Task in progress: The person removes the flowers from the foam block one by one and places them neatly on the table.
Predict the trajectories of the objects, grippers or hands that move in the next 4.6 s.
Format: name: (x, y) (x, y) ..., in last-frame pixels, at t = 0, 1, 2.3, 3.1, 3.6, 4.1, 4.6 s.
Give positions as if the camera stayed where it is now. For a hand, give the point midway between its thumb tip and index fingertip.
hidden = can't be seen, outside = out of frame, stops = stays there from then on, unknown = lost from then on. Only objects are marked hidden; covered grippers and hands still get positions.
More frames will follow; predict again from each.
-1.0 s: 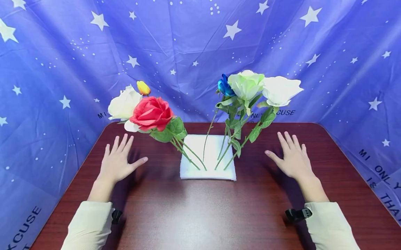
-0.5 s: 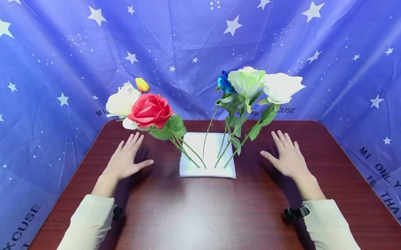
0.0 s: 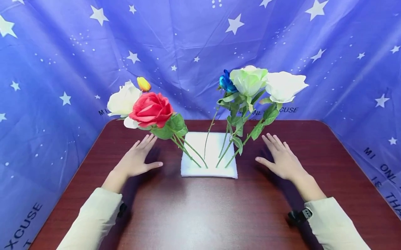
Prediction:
white foam block: (209, 154) (209, 154) (198, 154) (181, 151) (174, 150) stops
white rose with leafy stem: (272, 110) (273, 111) (253, 112) (227, 108) (216, 107) (212, 107) (212, 106)
pale green rose with leafy stem: (241, 107) (243, 108) (223, 107) (200, 105) (191, 104) (187, 103) (188, 103)
left hand: (162, 150) (187, 158) (183, 160) (167, 156) (160, 154) stops
right hand: (263, 148) (234, 161) (219, 162) (201, 158) (193, 157) stops

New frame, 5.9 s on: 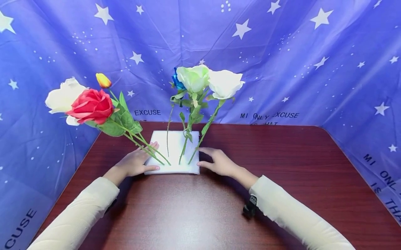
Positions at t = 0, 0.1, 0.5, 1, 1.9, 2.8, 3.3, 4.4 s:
white rose with leafy stem: (217, 109) (217, 109) (217, 109) (217, 109) (214, 104) (217, 106) (224, 105) (225, 106)
right hand: (200, 156) (202, 152) (206, 140) (207, 134) (202, 133) (200, 140) (201, 138) (204, 138)

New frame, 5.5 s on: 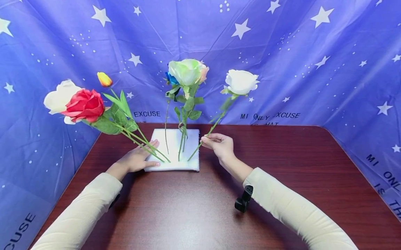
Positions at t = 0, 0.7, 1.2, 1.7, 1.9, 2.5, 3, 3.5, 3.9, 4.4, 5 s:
white rose with leafy stem: (228, 106) (237, 105) (237, 102) (254, 105) (262, 106) (279, 108) (282, 113) (285, 120) (288, 126) (292, 131) (289, 138)
right hand: (206, 138) (213, 132) (225, 136) (244, 139) (254, 140) (275, 144) (284, 146) (293, 154) (299, 160) (302, 162) (300, 165)

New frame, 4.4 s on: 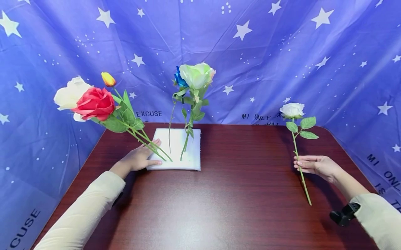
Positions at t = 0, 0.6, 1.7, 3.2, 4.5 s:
white rose with leafy stem: (293, 131) (289, 138) (291, 146) stops
right hand: (303, 161) (300, 164) (299, 162) (243, 145) (194, 147)

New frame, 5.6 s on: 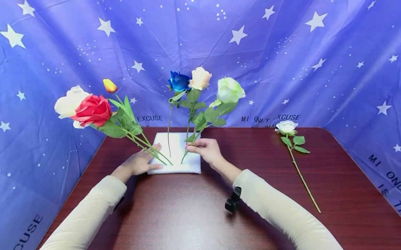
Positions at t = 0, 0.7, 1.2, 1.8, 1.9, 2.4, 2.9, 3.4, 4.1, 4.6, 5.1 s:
pale green rose with leafy stem: (215, 113) (219, 115) (224, 120) (219, 115) (219, 115) (231, 118) (229, 108) (233, 113) (244, 120) (257, 125) (267, 130)
right hand: (190, 148) (197, 145) (198, 145) (199, 143) (199, 143) (204, 140) (213, 139) (226, 143) (244, 150) (258, 154) (269, 158)

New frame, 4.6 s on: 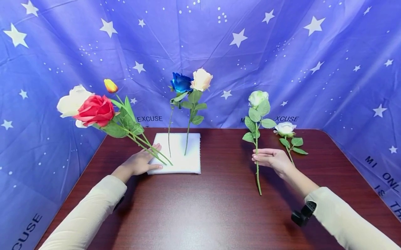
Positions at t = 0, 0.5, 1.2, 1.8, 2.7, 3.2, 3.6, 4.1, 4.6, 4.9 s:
pale green rose with leafy stem: (257, 126) (267, 131) (271, 142) (274, 151) (279, 152) stops
right hand: (258, 155) (269, 159) (276, 168) (282, 169) unknown

